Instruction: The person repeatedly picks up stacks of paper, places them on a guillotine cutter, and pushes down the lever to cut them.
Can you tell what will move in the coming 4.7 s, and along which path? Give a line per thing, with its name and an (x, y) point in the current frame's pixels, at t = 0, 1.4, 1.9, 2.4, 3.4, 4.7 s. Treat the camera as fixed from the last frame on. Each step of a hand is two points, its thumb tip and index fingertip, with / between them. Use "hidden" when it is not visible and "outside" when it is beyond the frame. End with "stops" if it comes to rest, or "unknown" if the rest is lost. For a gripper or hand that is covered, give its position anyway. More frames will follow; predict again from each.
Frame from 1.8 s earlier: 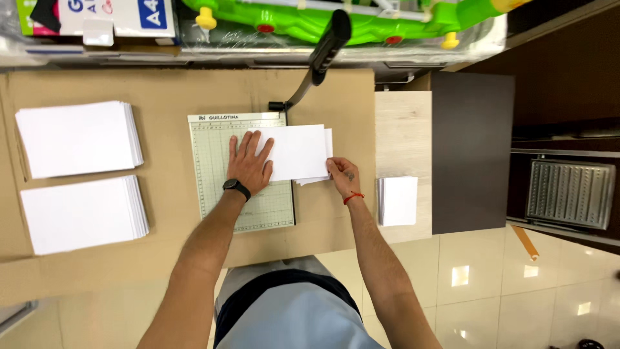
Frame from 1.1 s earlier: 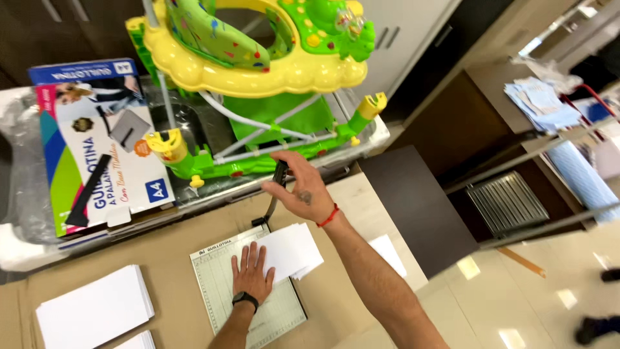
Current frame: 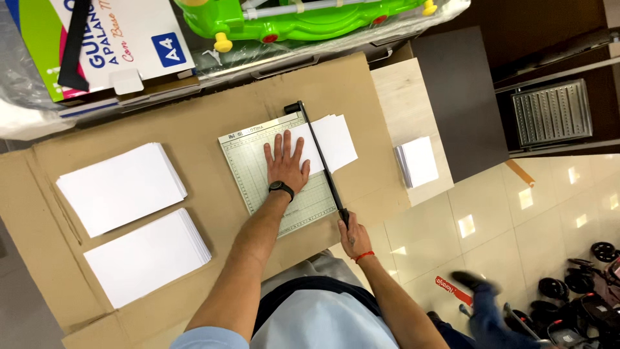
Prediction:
black guillotine lever: (325, 167) (254, 121) stops
white paper sheets: (310, 146) (295, 153) (325, 141) stops
left hand: (309, 159)/(301, 138) (306, 158)/(298, 137) (325, 195)/(309, 176) (290, 237)/(274, 221) (142, 290)/(129, 288) (124, 299)/(113, 287)
right hand: (339, 219)/(342, 216) (310, 165)/(310, 161) (345, 157)/(349, 153) (287, 230)/(284, 228) (174, 278)/(155, 258) (130, 293)/(135, 262)

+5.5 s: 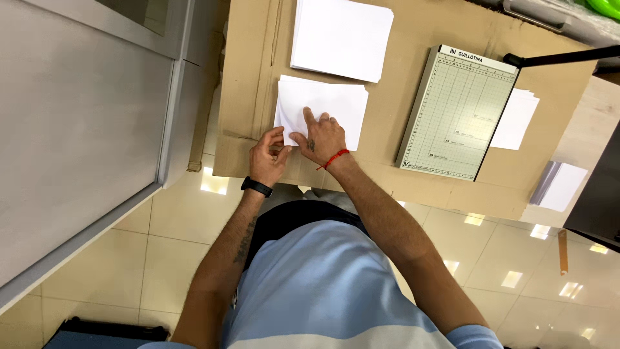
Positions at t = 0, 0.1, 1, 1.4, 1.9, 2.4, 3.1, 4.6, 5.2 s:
white paper sheets: (321, 111) (321, 111) (320, 113) (320, 113) (319, 111) (319, 110) (320, 110) (383, 141) (482, 151)
left hand: (288, 146)/(282, 127) (289, 146)/(282, 126) (288, 142)/(278, 132) (289, 144)/(282, 136) (297, 140)/(293, 127) (300, 141)/(295, 127) (288, 144)/(284, 127) (353, 131)/(359, 130) (457, 146)/(466, 145)
right hand: (293, 133)/(307, 110) (295, 134)/(307, 110) (299, 132)/(306, 103) (309, 136)/(294, 111) (305, 137)/(301, 134) (298, 140)/(299, 134) (299, 135)/(301, 130) (418, 154)/(421, 146) (503, 158)/(507, 149)

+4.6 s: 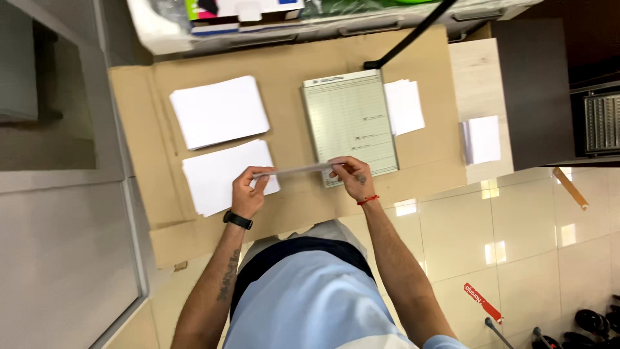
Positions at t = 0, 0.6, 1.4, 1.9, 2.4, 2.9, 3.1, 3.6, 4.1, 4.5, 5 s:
black guillotine lever: (418, 31) (418, 31) (418, 31) (418, 31) (418, 31) (418, 31) (418, 31) (418, 31) (453, 52) (382, 133) (449, 53)
white paper sheets: (294, 170) (391, 139) (384, 106) (387, 105) (385, 105) (384, 106) (386, 105) (383, 103) (386, 103) (388, 103) (376, 104)
left hand: (265, 174)/(269, 170) (363, 145)/(369, 141) (360, 121)/(361, 101) (366, 121)/(362, 103) (369, 118)/(362, 100) (369, 118)/(364, 99) (371, 118)/(363, 100) (373, 117)/(366, 95) (376, 113)/(371, 88) stops
right hand: (332, 167)/(329, 160) (410, 137)/(408, 128) (400, 106)/(407, 112) (402, 103)/(405, 107) (401, 104)/(402, 107) (402, 104)/(402, 109) (405, 102)/(404, 104) (442, 32)/(456, 7) (492, 33)/(492, 36) (398, 194)/(401, 184) (466, 58)/(481, 44)

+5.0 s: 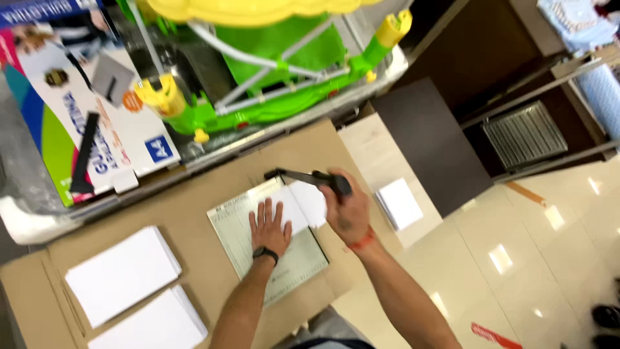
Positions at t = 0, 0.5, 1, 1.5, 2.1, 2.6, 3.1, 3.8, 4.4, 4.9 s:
black guillotine lever: (312, 178) (300, 144) stops
white paper sheets: (287, 212) (286, 212) (311, 211) (315, 202) stops
thick stack of white paper: (153, 325) (153, 325) (153, 325) (153, 325) (153, 325) (153, 325) (153, 325) (161, 333) (195, 317) (193, 317)
left hand: (291, 222)/(281, 201) (293, 219)/(283, 199) (312, 217)/(301, 200) (323, 263)/(309, 242) (298, 302)/(291, 292) outside outside outside/(121, 346) (173, 333)/(151, 326) outside
right hand: (322, 185)/(329, 171) (309, 193)/(313, 181) (325, 214)/(325, 215) (342, 214)/(345, 211) (299, 281)/(298, 281) outside outside (199, 326)/(211, 307) (260, 319)/(265, 309) (281, 290)/(291, 298)

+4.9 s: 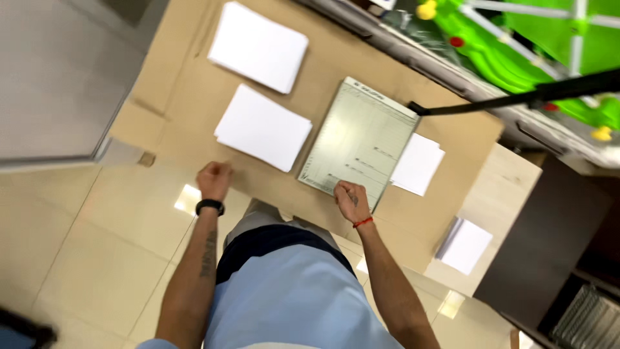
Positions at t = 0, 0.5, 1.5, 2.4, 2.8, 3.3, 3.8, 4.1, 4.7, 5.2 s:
white paper sheets: hidden hidden hidden (264, 123) (265, 123) (267, 114) (366, 188) (373, 187) (376, 177) (381, 175)
left hand: (228, 162)/(228, 163) (223, 154)/(215, 146) (223, 150)/(220, 144) (223, 149)/(222, 141) (221, 156)/(221, 146) (236, 150)/(234, 135) (332, 169)/(334, 165) (351, 172)/(357, 171) (355, 169)/(360, 167) (356, 157)/(362, 156)
right hand: (335, 184)/(334, 197) (252, 162)/(259, 156) (245, 151)/(252, 130) (241, 152)/(248, 129) (246, 148)/(250, 127) (285, 137)/(277, 129) (387, 210)/(398, 207) (396, 204)/(400, 201) (398, 193)/(398, 187) (400, 191)/(402, 186)

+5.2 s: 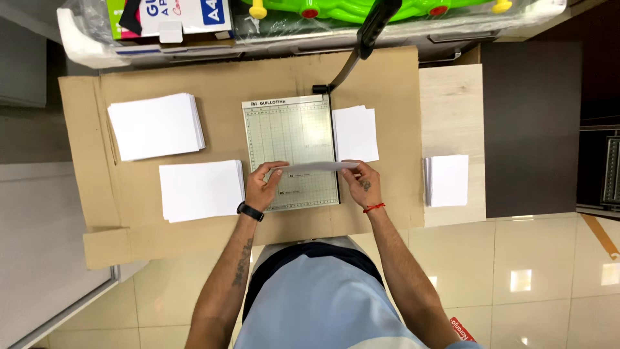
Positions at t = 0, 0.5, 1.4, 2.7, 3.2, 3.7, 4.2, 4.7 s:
black guillotine lever: (360, 50) (360, 50) (360, 50) (360, 50) (360, 50) (338, 161) (350, 158) (356, 69)
white paper sheets: (315, 167) (325, 155) (334, 141) (329, 138) (326, 131) (334, 132) (316, 131) (316, 131)
left hand: (280, 167)/(285, 162) (289, 149)/(285, 133) (319, 149)/(316, 131) (323, 148)/(318, 126) (325, 142)/(319, 116) (322, 144)/(315, 120) (320, 143)/(315, 119) (323, 140)/(317, 114)
right hand: (343, 169)/(343, 163) (355, 152)/(356, 153) (358, 135)/(360, 136) (373, 139)/(373, 140) (355, 30)/outside (335, 219)/(349, 217) (346, 195)/(360, 184) (357, 53)/(370, 39)

